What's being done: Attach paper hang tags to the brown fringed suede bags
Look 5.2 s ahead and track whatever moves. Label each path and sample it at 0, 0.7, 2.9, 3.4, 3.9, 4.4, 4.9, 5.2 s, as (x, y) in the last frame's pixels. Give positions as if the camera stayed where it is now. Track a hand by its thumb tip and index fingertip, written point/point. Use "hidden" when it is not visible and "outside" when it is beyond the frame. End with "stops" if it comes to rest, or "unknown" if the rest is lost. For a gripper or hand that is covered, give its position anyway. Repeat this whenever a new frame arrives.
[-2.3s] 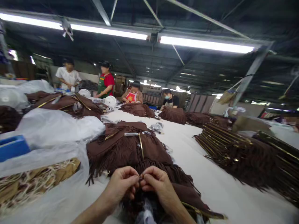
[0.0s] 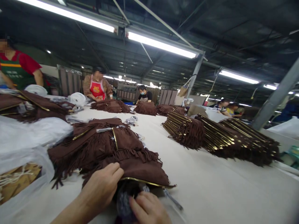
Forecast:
brown fringed suede bag: (133, 169) (127, 173) (142, 191) (145, 185) (149, 183) stops
left hand: (111, 180)/(120, 183) (109, 206)/(121, 201) outside/(109, 219) (103, 208)/(100, 208) (80, 220)/(78, 210) outside outside outside
right hand: (129, 209)/(128, 199) (175, 189)/(163, 174) (137, 206)/(121, 200) (146, 192)/(127, 183) unknown

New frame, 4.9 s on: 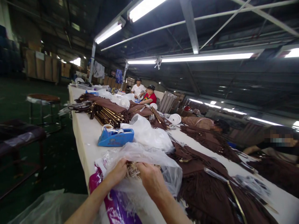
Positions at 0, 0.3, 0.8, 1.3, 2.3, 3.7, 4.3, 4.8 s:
kraft paper hang tag with string: hidden (168, 181) (233, 219) outside outside hidden hidden hidden
left hand: (129, 163)/(136, 161) (137, 173)/(146, 169) outside outside outside outside outside outside
right hand: (142, 169)/(138, 172) (174, 187)/(174, 197) outside outside outside outside outside outside

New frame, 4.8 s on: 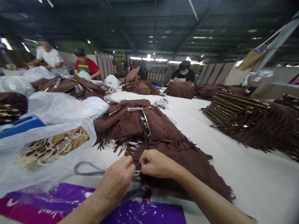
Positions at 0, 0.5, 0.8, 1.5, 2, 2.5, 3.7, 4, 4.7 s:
brown fringed suede bag: (187, 169) (182, 174) (186, 172) (187, 174) (186, 174) (186, 172) (182, 170) stops
left hand: (126, 172)/(132, 177) (129, 175)/(132, 182) (129, 176)/(133, 179) (132, 166)/(137, 166) (128, 176)/(131, 182) (138, 167)/(133, 176) (135, 164)/(135, 166) (133, 164)/(135, 168) (133, 163)/(128, 165)
right hand: (145, 169)/(145, 174) (144, 170)/(142, 173) (145, 171)/(143, 173) (141, 170)/(142, 169) (141, 170)/(140, 166) (140, 170)/(139, 165) (133, 157)/(133, 165) (133, 158)/(133, 164) (138, 165)/(134, 165)

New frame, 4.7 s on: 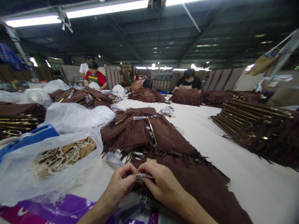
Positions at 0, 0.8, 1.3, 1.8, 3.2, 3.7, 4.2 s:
brown fringed suede bag: (194, 189) (194, 189) (192, 186) (189, 186) (100, 88) (97, 95) (97, 95)
kraft paper hang tag with string: hidden hidden hidden (142, 173) hidden (88, 103) (88, 103)
left hand: (139, 177)/(134, 179) (134, 175)/(131, 177) (145, 183)/(139, 188) (141, 178)/(132, 174) (83, 77)/(83, 81) (129, 128)/(133, 124) (150, 124)/(148, 125)
right hand: (144, 178)/(140, 178) (155, 176)/(155, 182) (143, 174)/(143, 179) (153, 168)/(152, 173) unknown

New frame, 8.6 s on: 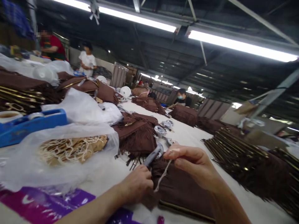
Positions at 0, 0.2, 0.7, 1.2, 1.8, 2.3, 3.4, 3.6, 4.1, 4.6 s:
brown fringed suede bag: (182, 190) (180, 190) (192, 191) (189, 188) (188, 188) (186, 187) (189, 188) stops
kraft paper hang tag with string: (151, 199) outside (172, 217) (183, 210) (180, 211) (176, 209) (174, 204) (171, 203) (169, 201) (169, 201)
left hand: (152, 195)/(149, 193) (150, 187)/(149, 188) (147, 181)/(149, 186) (143, 177)/(154, 185) (145, 178)/(148, 182) (145, 179)/(148, 181) (146, 169)/(149, 172) (147, 167)/(149, 171) (151, 176)/(151, 179) (150, 175)/(149, 179)
right hand: (177, 163)/(172, 159) (178, 176)/(173, 168) (165, 189)/(165, 193) (161, 183)/(158, 186) (156, 183)/(155, 188) (153, 187)/(154, 185) (154, 172)/(153, 177) (152, 177)/(151, 180) (154, 173)/(154, 179) (153, 173)/(154, 179)

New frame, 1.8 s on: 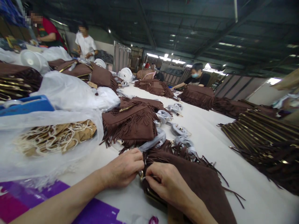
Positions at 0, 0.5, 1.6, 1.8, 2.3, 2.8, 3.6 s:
kraft paper hang tag with string: (176, 215) (171, 213) (168, 207) (163, 207) (162, 202) (162, 202) (160, 182)
left hand: (136, 170)/(138, 176) (136, 171)/(138, 174) (135, 162)/(137, 166) (136, 160)/(138, 165) (143, 169)/(143, 173) (141, 168)/(138, 173) (135, 160)/(131, 158)
right hand: (149, 177)/(147, 183) (145, 181)/(145, 180) (145, 166)/(145, 170) (143, 171)/(142, 174) (145, 167)/(146, 173) (145, 166)/(146, 173) (155, 181)/(153, 166)

